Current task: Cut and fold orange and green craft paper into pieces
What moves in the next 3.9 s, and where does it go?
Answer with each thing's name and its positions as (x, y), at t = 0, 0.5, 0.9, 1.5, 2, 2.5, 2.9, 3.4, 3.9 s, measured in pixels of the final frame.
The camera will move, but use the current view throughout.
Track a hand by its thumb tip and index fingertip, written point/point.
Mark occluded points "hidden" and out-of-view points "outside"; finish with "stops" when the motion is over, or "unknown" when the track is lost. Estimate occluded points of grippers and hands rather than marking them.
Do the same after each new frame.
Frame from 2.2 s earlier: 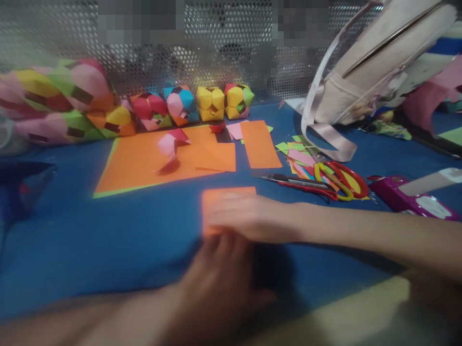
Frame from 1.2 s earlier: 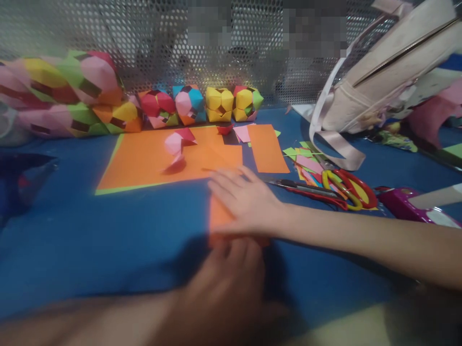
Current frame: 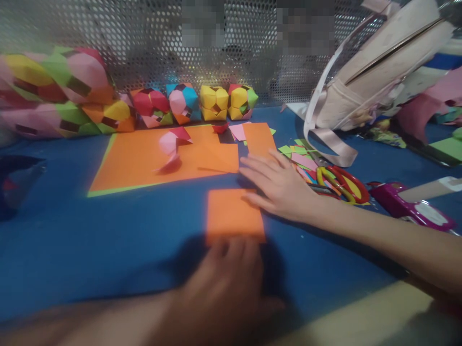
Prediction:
left hand: (275, 301)/(254, 257) (276, 301)/(253, 255) (274, 297)/(253, 251) (276, 297)/(255, 256) (277, 298)/(252, 262) (270, 289)/(252, 256) (268, 293)/(248, 257) (249, 278)/(240, 268) (249, 258)/(238, 267)
right hand: (244, 193)/(238, 174) (229, 230)/(209, 207) (231, 233)/(214, 204) (259, 211)/(244, 202) (225, 218)/(210, 200) (263, 204)/(252, 199) (268, 225)/(255, 227) (272, 223)/(263, 235) (251, 191)/(241, 184)

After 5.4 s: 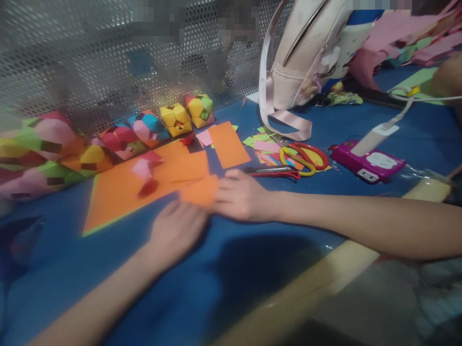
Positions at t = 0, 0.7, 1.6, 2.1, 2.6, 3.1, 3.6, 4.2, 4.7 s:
folded orange paper square: (201, 195) (201, 205) (201, 209) (201, 209) (203, 210) stops
red and black utility knife: (270, 173) (270, 173) (259, 171) hidden hidden (254, 179) stops
left hand: (200, 214)/(201, 216) (186, 231)/(194, 237) (182, 177)/(181, 182) (195, 189)/(193, 188) (207, 209)/(201, 191) stops
right hand: (212, 205)/(217, 204) (218, 219)/(230, 212) (264, 179)/(258, 176) unknown

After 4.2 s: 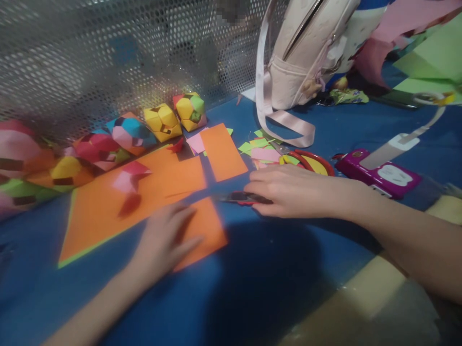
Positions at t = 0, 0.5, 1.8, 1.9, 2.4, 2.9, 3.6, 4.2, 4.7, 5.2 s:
red and black utility knife: (253, 199) (251, 197) (258, 222) (260, 224) (264, 241) (266, 246) (265, 259) (264, 265) (256, 269) (249, 270)
left hand: (199, 235)/(193, 213) (199, 235)/(193, 212) (199, 240)/(214, 226) (199, 242)/(215, 229) (201, 243)/(217, 229) (202, 243)/(219, 228) (201, 243)/(220, 227) (201, 243)/(219, 227) (202, 245)/(217, 228) (200, 240)/(211, 231)
right hand: (255, 203)/(254, 200) (254, 201)/(253, 198) (267, 223)/(257, 225) (270, 228)/(260, 229) (276, 245)/(267, 244) (277, 252)/(262, 238) (278, 269)/(263, 252) (274, 278)/(265, 262) (263, 279)/(257, 266) (261, 282)/(258, 271)

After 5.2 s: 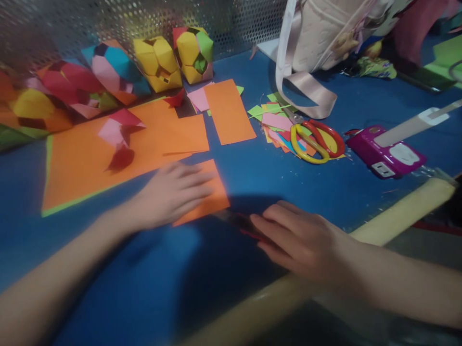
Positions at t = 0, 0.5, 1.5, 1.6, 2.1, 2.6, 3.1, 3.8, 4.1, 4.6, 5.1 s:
red and black utility knife: (250, 227) (245, 229) (233, 231) (232, 231) (229, 231) (224, 231) (220, 233) (214, 233) (206, 244) (273, 131) (279, 143)
left hand: (198, 200)/(209, 193) (198, 201)/(211, 195) (200, 200)/(212, 194) (200, 200)/(212, 194) (201, 201)/(213, 194) (202, 201)/(211, 194) (201, 202)/(212, 194) (201, 202)/(211, 194) (199, 202)/(209, 195) (204, 209)/(209, 186) (202, 211)/(207, 180)
right hand: (260, 237)/(256, 229) (251, 238)/(246, 227) (242, 238)/(240, 237) (242, 237)/(239, 237) (238, 235)/(235, 233) (234, 235)/(232, 236) (228, 237)/(226, 237) (224, 240)/(226, 241) (223, 251)/(227, 252) (274, 142)/(270, 137) (231, 157)/(224, 155)

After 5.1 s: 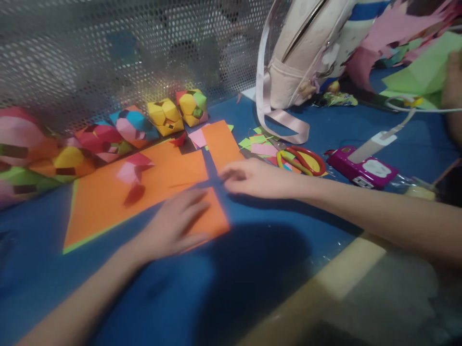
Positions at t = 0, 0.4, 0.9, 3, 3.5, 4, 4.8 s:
rectangular orange paper strip: (223, 146) (223, 146) (223, 146) (226, 144) (221, 148) (181, 151) (235, 210)
left hand: (207, 237)/(209, 207) (207, 238)/(209, 208) (207, 237)/(209, 206) (228, 165)/(220, 160) (215, 145)/(209, 130) (171, 155)/(158, 132) (190, 212)/(182, 200)
right hand: (229, 185)/(222, 183) (199, 169)/(206, 171) (201, 193)/(196, 187) (252, 164)/(245, 166) unknown

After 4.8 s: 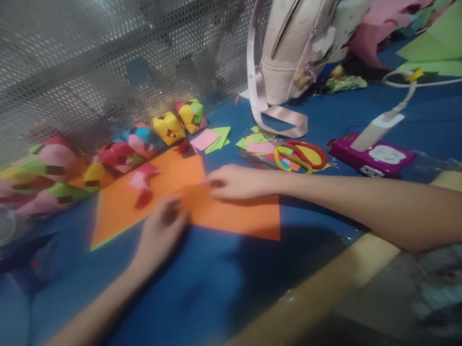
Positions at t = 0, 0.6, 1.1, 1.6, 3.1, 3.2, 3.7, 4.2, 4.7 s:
rectangular orange paper strip: (232, 210) (232, 231) (220, 224) (219, 222) (221, 222) (221, 223) (222, 221) (222, 218) (224, 216)
left hand: (189, 213)/(183, 202) (190, 220)/(194, 209) (181, 216)/(186, 207) (180, 218)/(187, 219) (180, 220)/(187, 224) (180, 221)/(187, 225) (180, 220)/(187, 225) (184, 219)/(185, 225) (179, 217)/(183, 224)
right hand: (216, 194)/(211, 197) (204, 202)/(205, 208) (199, 207)/(201, 210) (207, 212)/(210, 218) (211, 219)/(221, 223) (210, 220)/(221, 223) (212, 219)/(223, 225) (225, 228)/(224, 230) (226, 236)/(230, 233)

